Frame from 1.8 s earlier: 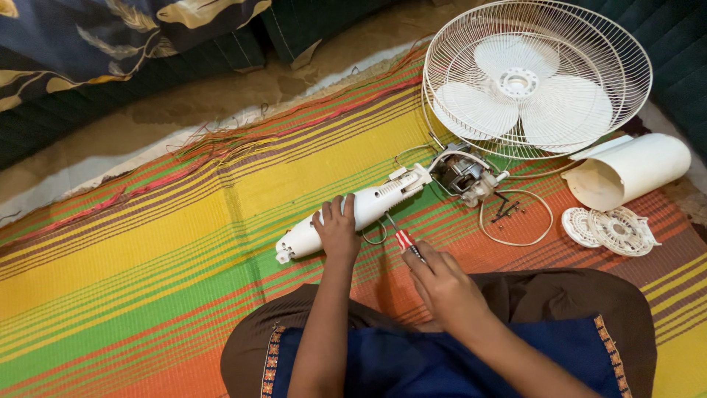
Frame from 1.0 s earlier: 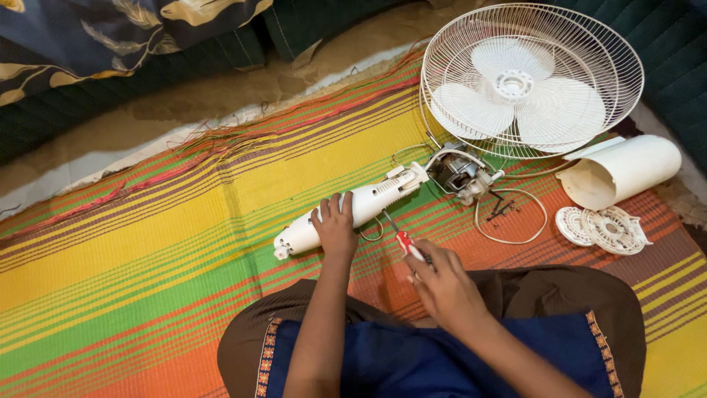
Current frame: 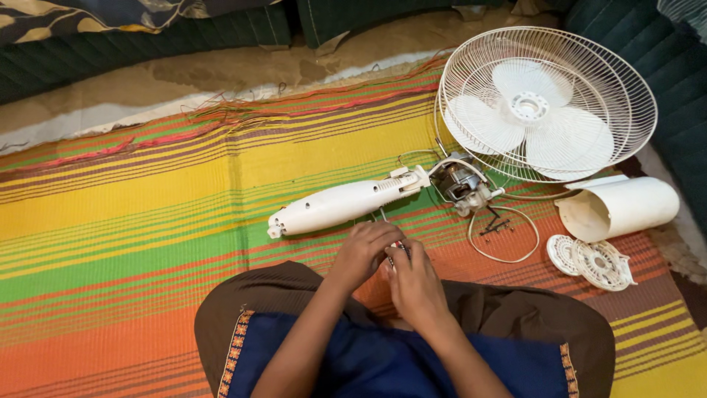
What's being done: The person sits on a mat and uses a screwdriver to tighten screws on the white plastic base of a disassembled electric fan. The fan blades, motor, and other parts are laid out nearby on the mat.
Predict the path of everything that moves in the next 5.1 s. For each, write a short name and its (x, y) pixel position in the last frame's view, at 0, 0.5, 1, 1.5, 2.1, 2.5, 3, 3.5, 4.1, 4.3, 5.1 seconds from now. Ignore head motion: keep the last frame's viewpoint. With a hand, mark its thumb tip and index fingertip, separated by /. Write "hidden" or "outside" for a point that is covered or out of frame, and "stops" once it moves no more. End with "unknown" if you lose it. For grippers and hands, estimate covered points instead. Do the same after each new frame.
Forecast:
right hand: (388, 269)/(391, 247) (394, 270)/(395, 249) (401, 275)/(395, 255) (407, 279)/(400, 260) (394, 275)/(404, 253) (401, 281)/(391, 260) (390, 276)/(390, 264) (400, 283)/(385, 271) (401, 272)/(399, 257) (397, 272)/(397, 260) (407, 275)/(394, 257)

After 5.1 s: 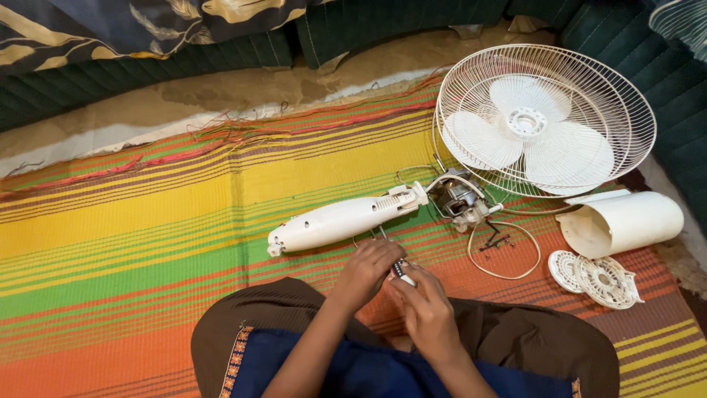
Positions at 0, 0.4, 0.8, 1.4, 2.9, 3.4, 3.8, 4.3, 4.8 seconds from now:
left hand: (392, 265)/(401, 251) (395, 262)/(398, 251) (393, 271)/(405, 250) (400, 270)/(409, 255) (399, 278)/(410, 266) (395, 283)/(409, 271) (395, 278)/(405, 267) (389, 282)/(403, 263) (392, 281)/(398, 271)
right hand: (409, 296)/(395, 277) (404, 290)/(409, 268) (415, 299)/(399, 272) (407, 295)/(411, 273) (411, 293)/(422, 271) (404, 306)/(404, 284) (406, 294)/(413, 276) (402, 300)/(405, 277) (406, 289)/(407, 272)

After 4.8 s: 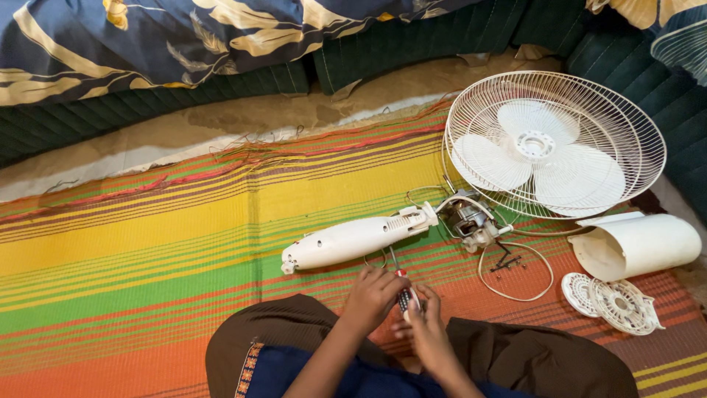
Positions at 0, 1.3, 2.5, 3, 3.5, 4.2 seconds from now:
screwdriver with stars-and-stripes handle: (402, 282) (409, 292) (407, 299) (414, 288) (397, 276) (401, 283)
left hand: (400, 292)/(406, 282) (330, 274)/(322, 227) (325, 269)/(325, 226) (362, 270)/(363, 221) (351, 256)/(359, 212) (351, 255)/(359, 211)
right hand: (414, 301)/(415, 284) (418, 301)/(414, 291) (417, 303)/(401, 315) (418, 298)/(418, 301) (408, 279)/(401, 280) (394, 300)/(398, 280)

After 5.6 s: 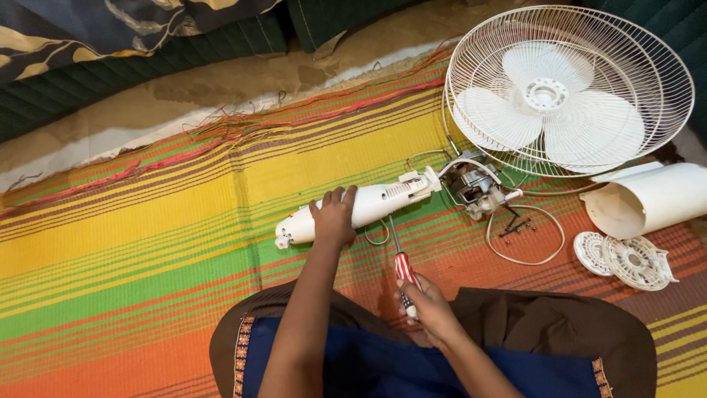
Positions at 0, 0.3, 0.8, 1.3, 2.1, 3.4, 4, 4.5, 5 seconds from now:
screwdriver with stars-and-stripes handle: (402, 265) (413, 264) (422, 259) (424, 247) (431, 252) (411, 276) (402, 271) (390, 270) (385, 259)
left hand: (346, 232)/(353, 187) (346, 234)/(352, 188) (349, 230)/(351, 187) (347, 231)/(352, 188) (347, 232)/(352, 189) (327, 238)/(324, 190) (335, 250)/(316, 220) (337, 257)/(318, 227) (336, 257)/(320, 230)
right hand: (401, 281)/(396, 280) (417, 295)/(427, 263) (437, 290)/(434, 256) (443, 276)/(435, 244) (459, 273)/(446, 245) (420, 303)/(430, 282) (410, 300)/(419, 272) (394, 291)/(401, 270) (386, 277)/(394, 257)

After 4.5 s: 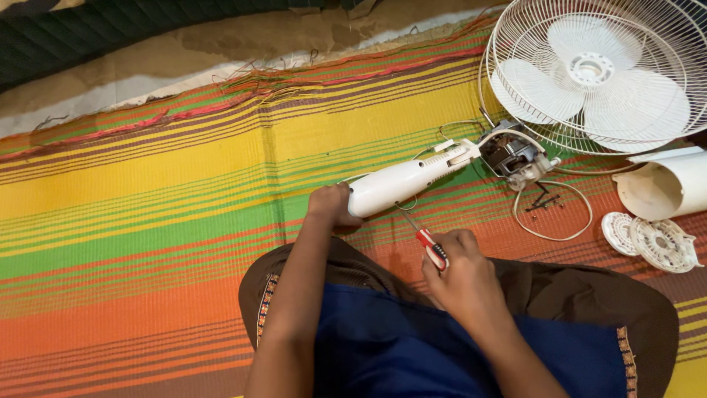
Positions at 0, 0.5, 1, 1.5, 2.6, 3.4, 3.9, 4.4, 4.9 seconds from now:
screwdriver with stars-and-stripes handle: (424, 238) (419, 226) (408, 226) (409, 221) (408, 251) (407, 251) (409, 250) (408, 255) (410, 258)
left hand: (361, 227)/(342, 195) (360, 227)/(345, 199) (360, 228)/(346, 198) (362, 230)/(346, 185) (403, 243)/(412, 227) (342, 219)/(337, 182) (341, 220)/(335, 183) (344, 221)/(338, 188) (344, 224)/(337, 191)
right hand: (427, 258)/(434, 239) (420, 244)/(428, 225) (405, 244)/(411, 226) (423, 241)/(415, 231) (413, 259)/(412, 254) (406, 279)/(418, 256) (417, 286)/(410, 259) (412, 265)/(407, 269) (408, 279)/(419, 266)

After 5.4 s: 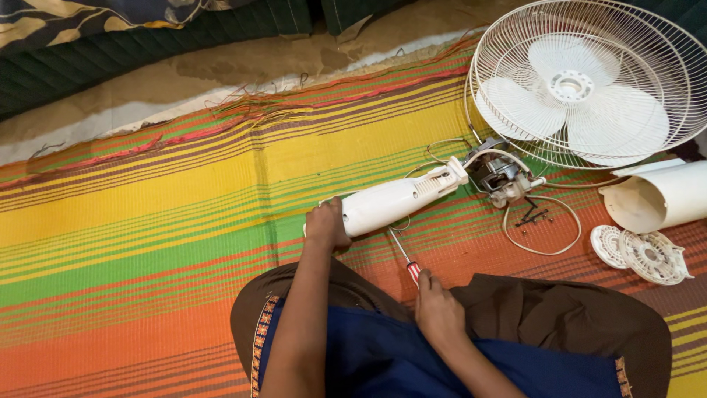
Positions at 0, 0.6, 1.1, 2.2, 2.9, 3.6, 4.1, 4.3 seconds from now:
screwdriver with stars-and-stripes handle: (413, 269) (425, 258) (424, 243) (403, 227) (404, 230) (402, 242) (409, 257) (412, 264)
left hand: (343, 241)/(333, 208) (350, 252)/(339, 219) (348, 251)/(342, 225) (348, 255)/(348, 232) (347, 257)/(345, 232) (397, 253)/(406, 230) (401, 263)/(411, 241) (401, 272)/(416, 254)
right hand: (420, 291)/(428, 271) (441, 280)/(434, 256) (434, 269)/(428, 249) (413, 238)/(401, 217) (422, 250)/(410, 236) (403, 254)/(392, 244) (395, 265)/(416, 261) (403, 274)/(417, 276)

